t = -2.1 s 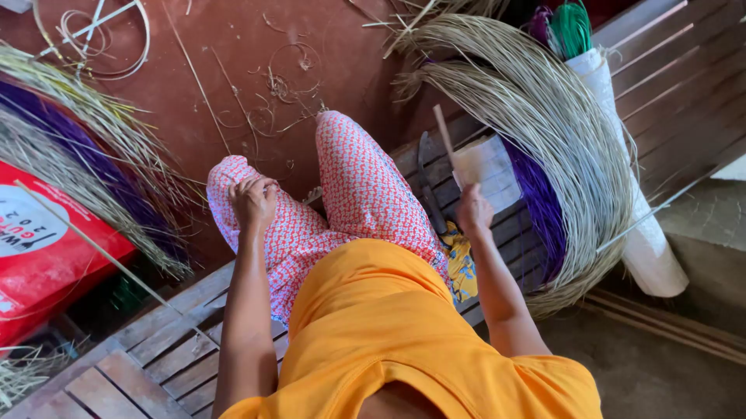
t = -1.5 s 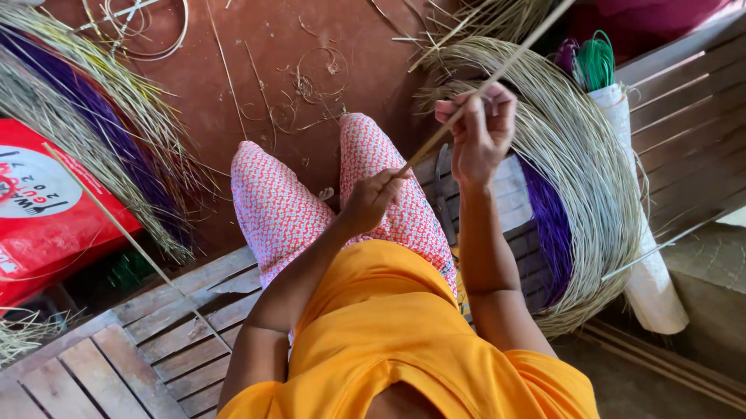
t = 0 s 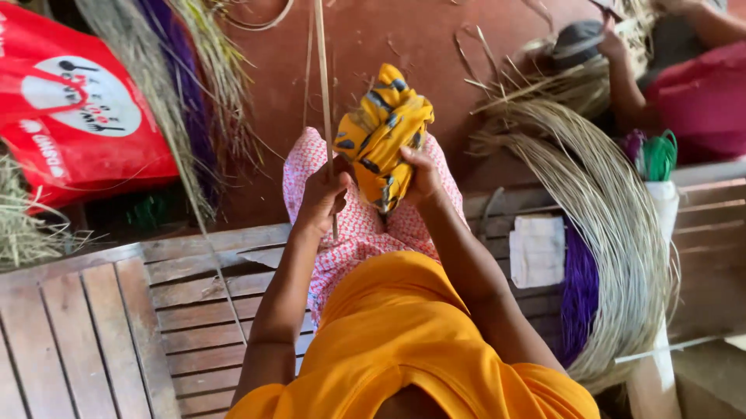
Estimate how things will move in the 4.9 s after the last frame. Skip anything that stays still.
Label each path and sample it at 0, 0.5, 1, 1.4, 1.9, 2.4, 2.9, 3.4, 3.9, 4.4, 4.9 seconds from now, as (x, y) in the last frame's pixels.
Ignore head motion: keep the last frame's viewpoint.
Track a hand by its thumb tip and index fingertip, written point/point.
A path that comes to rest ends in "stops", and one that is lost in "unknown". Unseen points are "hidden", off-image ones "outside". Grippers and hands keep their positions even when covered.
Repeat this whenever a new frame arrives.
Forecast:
thin bamboo strip: (325, 105) (329, 62) (406, 97) (417, 68) (385, 54) (294, 82) (407, 78) (435, 96) (421, 66) (414, 78) (387, 143)
yellow patterned cloth: (382, 134) (371, 142) (329, 180) (396, 95) (409, 144) (414, 103) (397, 148) stops
curved knife with wooden handle: (485, 216) (485, 216) (485, 216) (485, 216) (485, 216) (485, 216) (485, 216) (490, 222) (416, 134) (415, 140) (412, 139)
left hand: (349, 174)/(346, 171) (334, 162)/(331, 160) (332, 162)/(326, 171) (366, 161)/(352, 149) (352, 135)/(343, 122) (307, 146)/(312, 135) (379, 164)/(378, 155) (389, 166)/(387, 169) (385, 146)/(380, 149) (380, 153)/(380, 152) (350, 229)/(353, 228)
right hand: (397, 150)/(385, 135) (453, 113)/(392, 100) (347, 166)/(345, 142) (439, 122)/(438, 113) (453, 113)/(458, 97) (423, 89)/(427, 86) (425, 183)/(420, 190) (480, 242)/(493, 238) (414, 137)/(434, 138) (405, 144)/(424, 147) (405, 143)/(422, 146)

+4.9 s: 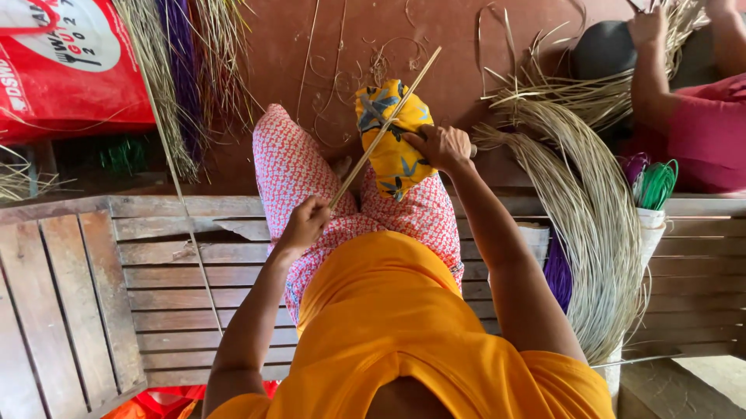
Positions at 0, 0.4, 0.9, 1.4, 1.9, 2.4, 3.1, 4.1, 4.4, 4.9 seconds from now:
thin bamboo strip: (385, 128) (342, 183) (338, 83) (422, 76) (378, 136) (248, 128) (421, 84) (255, 245) (327, 78) (420, 73)
curved knife with wooden handle: (410, 133) (406, 132) (394, 106) (401, 132) (404, 132) (422, 127) (401, 134) (418, 122) (458, 99) (401, 134)
left hand: (330, 211)/(333, 209) (282, 268)/(287, 266) (300, 184)/(298, 176) (372, 146)/(371, 145) (323, 219)/(324, 217) (214, 265)/(209, 260) (364, 157)/(362, 154) (228, 276)/(228, 284) (279, 185)/(279, 187) (376, 131)/(374, 125)
right hand: (403, 133)/(420, 139) (401, 132)/(419, 137) (405, 113)/(420, 127) (399, 133)/(420, 140) (400, 131)/(420, 140) (423, 111)/(431, 134) (400, 134)/(421, 142) (415, 118)/(436, 137) (451, 72)/(450, 104) (397, 133)/(418, 134)

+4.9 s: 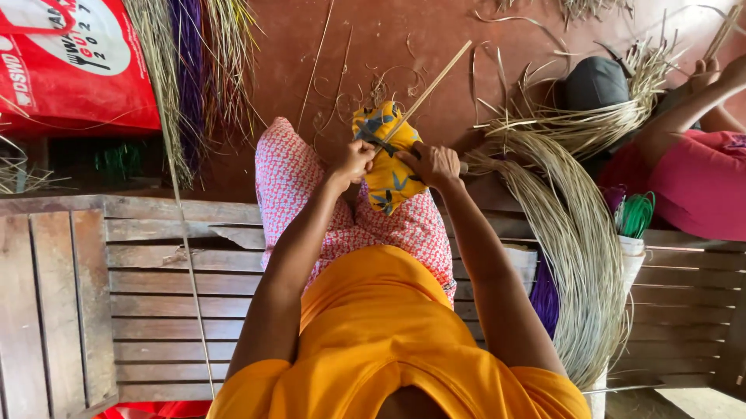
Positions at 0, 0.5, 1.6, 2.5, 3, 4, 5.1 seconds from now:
thin bamboo strip: (420, 100) (385, 144) (163, 212) (418, 167) (391, 133) (424, 82) (345, 184)
curved knife with wooden handle: (402, 152) (407, 153) (425, 128) (568, 128) (523, 120) (405, 148) (413, 146)
left hand: (375, 151)/(373, 146) (327, 214)/(331, 208) (279, 162)/(277, 161) (330, 203)/(330, 193) (307, 208)/(312, 212) (383, 144)/(382, 148) (280, 260)/(281, 266)
right hand: (397, 152)/(416, 155) (400, 151)/(416, 155) (395, 135)/(400, 146) (532, 119)/(524, 132) (494, 116)/(495, 120) (401, 149)/(419, 151) (405, 142)/(419, 152)

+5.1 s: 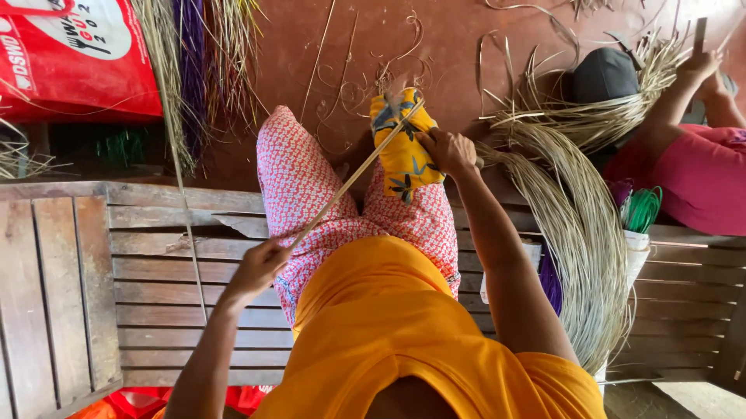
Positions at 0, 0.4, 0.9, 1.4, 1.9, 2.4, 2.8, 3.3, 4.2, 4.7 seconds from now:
thin bamboo strip: (354, 175) (299, 151) (441, 81) (427, 100) (393, 136) (314, 218) (361, 124) (433, 93) (364, 172) (217, 154)
curved knife with wooden handle: (424, 136) (433, 109) (419, 142) (417, 140) (422, 139) (426, 135) (455, 99) (416, 146) (419, 144) (455, 139)
left hand: (288, 251)/(289, 256) (240, 237)/(242, 240) (383, 139)/(383, 130) (360, 171)/(364, 163) (317, 215)/(327, 202) (236, 291)/(248, 286) (310, 216)/(312, 212) (383, 154)/(387, 143) (300, 253)/(309, 239) (190, 261)/(196, 262)
right hand: (416, 132)/(429, 143) (433, 110)/(435, 127) (408, 142)/(426, 146) (410, 139)/(425, 146) (411, 136)/(427, 146) (417, 133)/(433, 147) (459, 106)/(458, 112) (413, 145)/(428, 153) (413, 144)/(428, 153) (453, 100)/(442, 135)

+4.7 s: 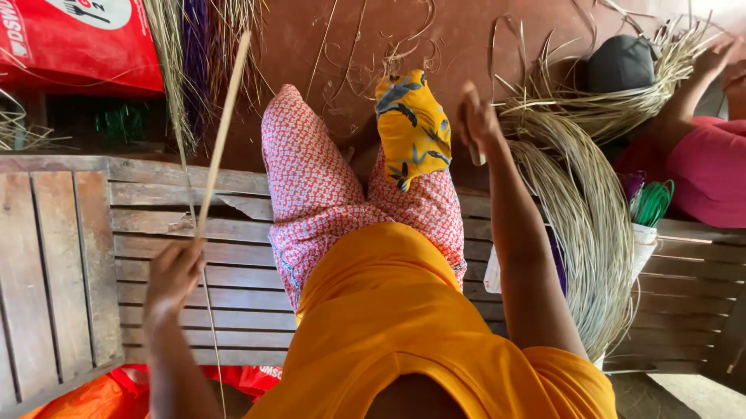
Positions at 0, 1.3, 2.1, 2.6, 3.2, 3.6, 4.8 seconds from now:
thin bamboo strip: (223, 134) (443, 79) (354, 184) (365, 165) (445, 71) (431, 87) (436, 71)
curved knife with wooden handle: (469, 126) (432, 129) (438, 126) (476, 102) (430, 126) (434, 124) (427, 128)
left hand: (194, 243)/(201, 244) (375, 154)/(376, 149) (290, 255)/(294, 254) (282, 257)/(283, 260) (390, 130)/(393, 119) (380, 146)/(381, 139) (391, 125)/(392, 114)
right hand: (469, 84)/(455, 121) (425, 128)/(437, 133) (434, 126)/(444, 130) (455, 91)/(454, 99) (430, 123)/(446, 130) (429, 122)/(444, 133) (419, 126)/(435, 131)

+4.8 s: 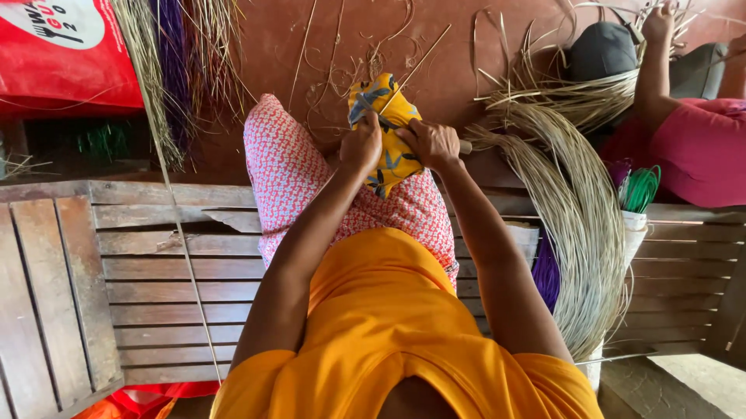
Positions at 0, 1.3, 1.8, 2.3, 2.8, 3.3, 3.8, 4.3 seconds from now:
thin bamboo strip: (411, 73) (394, 107) (391, 115) (333, 184) (409, 88) (391, 114) (321, 175) (409, 90)
left hand: (371, 130)/(371, 119) (359, 158)/(358, 166) (354, 166)/(354, 165) (284, 247)/(288, 249) (370, 135)/(374, 125) (347, 168)/(353, 156) (283, 212)/(292, 207) (374, 135)/(373, 134)

